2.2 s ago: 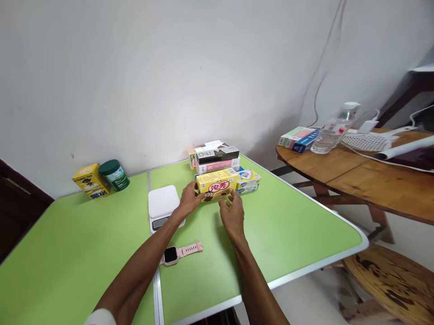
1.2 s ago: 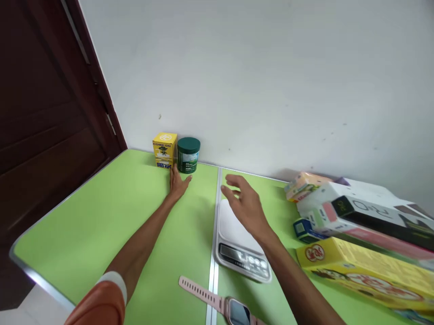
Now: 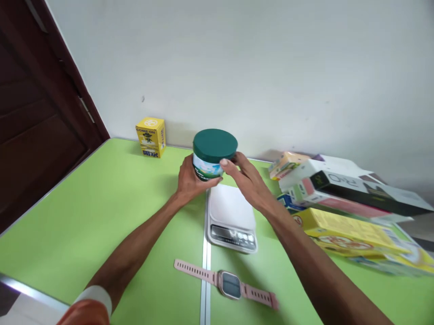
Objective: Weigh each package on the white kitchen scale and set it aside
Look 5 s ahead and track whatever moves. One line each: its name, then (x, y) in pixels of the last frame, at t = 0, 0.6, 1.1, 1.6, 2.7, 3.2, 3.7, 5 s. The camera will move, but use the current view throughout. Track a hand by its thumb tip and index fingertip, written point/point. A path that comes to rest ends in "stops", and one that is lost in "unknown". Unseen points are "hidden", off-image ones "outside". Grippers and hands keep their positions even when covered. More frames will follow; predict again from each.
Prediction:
green lidded tub: (213, 155) (249, 191) (246, 192) (246, 192) outside outside hidden outside
yellow COME ON box: (151, 137) (151, 137) (151, 137) (151, 137) (151, 137) (151, 137) (151, 137) (183, 167)
left hand: (219, 178)/(199, 157) (247, 216)/(229, 186) (187, 182)/(188, 178) (219, 204)/(202, 178) outside/(429, 291) outside/(394, 267) (161, 169)/(141, 161) (192, 185)/(168, 172)
right hand: (220, 157)/(218, 158) (247, 202)/(252, 183) (288, 215)/(259, 199) (251, 218)/(265, 194) (430, 318)/outside (409, 306)/outside unknown

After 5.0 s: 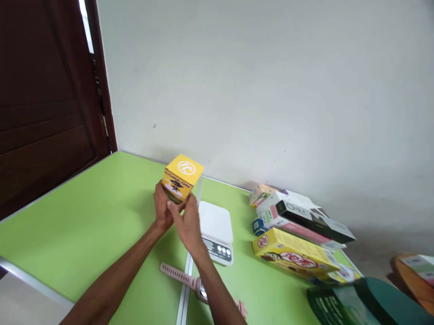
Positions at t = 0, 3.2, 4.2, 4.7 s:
yellow COME ON box: (181, 180) (334, 298) (333, 290) (342, 302)
left hand: (185, 197)/(168, 183) outside/(294, 272) (324, 322)/(292, 256) outside/(301, 250)
right hand: (172, 202)/(181, 193) (311, 321)/(339, 317) (321, 323)/(336, 311) outside/(314, 314)

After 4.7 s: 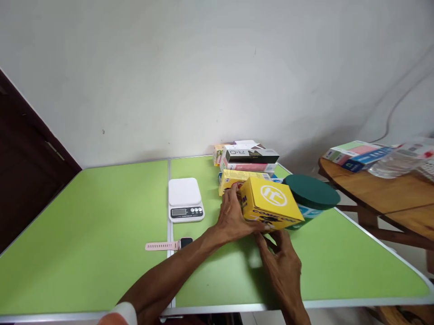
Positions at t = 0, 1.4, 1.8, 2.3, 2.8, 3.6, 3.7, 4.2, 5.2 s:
yellow COME ON box: (269, 204) (185, 181) (185, 181) (185, 181) (185, 184) (135, 173) (128, 175) (121, 163) (116, 159)
left hand: (273, 231)/(241, 183) (160, 190)/(156, 184) (162, 191)/(158, 186) (166, 196)/(164, 189) (177, 201)/(165, 182) (139, 186)/(129, 174) (132, 187)/(124, 178) (126, 174)/(119, 170) unknown
right hand: (256, 230)/(262, 223) (210, 199)/(208, 196) (210, 200)/(209, 198) (209, 203)/(210, 200) (204, 200)/(206, 190) (141, 185)/(141, 177) (135, 186)/(134, 178) (125, 175)/(127, 167) (270, 206)/(274, 203)

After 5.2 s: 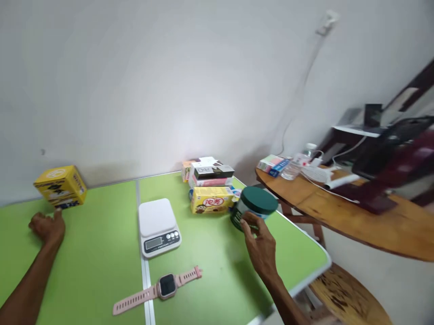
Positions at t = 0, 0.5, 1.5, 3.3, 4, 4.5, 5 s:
green lidded tub: (254, 207) (260, 207) (238, 228) (155, 202) (116, 192) (101, 187) (97, 179)
right hand: (237, 219)/(238, 215) (261, 211)/(285, 204) (234, 249)/(237, 232) unknown

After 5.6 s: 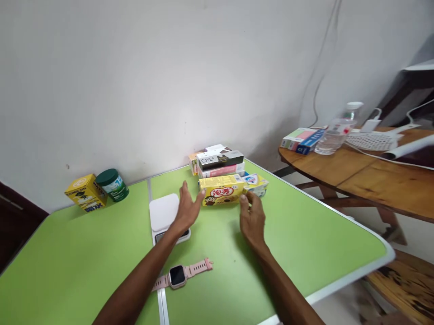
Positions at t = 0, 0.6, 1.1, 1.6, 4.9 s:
long yellow snack box: (222, 190) (212, 185) (162, 199) (91, 208) (91, 208)
left hand: (201, 191)/(186, 181) (207, 195)/(186, 177) (151, 215)/(142, 201) (132, 218)/(136, 210) unknown
right hand: (245, 196)/(244, 191) (230, 201)/(226, 190) (179, 206)/(177, 199) (193, 202)/(191, 204) (269, 180)/(258, 184)

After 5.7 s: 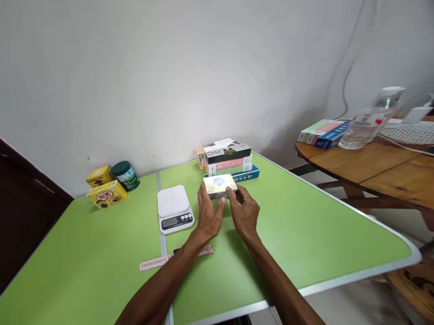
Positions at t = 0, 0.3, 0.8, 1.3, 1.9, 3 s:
small white and yellow soap box: (220, 187) (181, 189) (170, 198) (170, 198) (169, 195) (139, 189)
right hand: (227, 187)/(228, 183) (186, 188)/(187, 186) (183, 190)/(183, 191) (195, 192)/(195, 192) (172, 204)/(173, 183) (144, 195)/(144, 187)

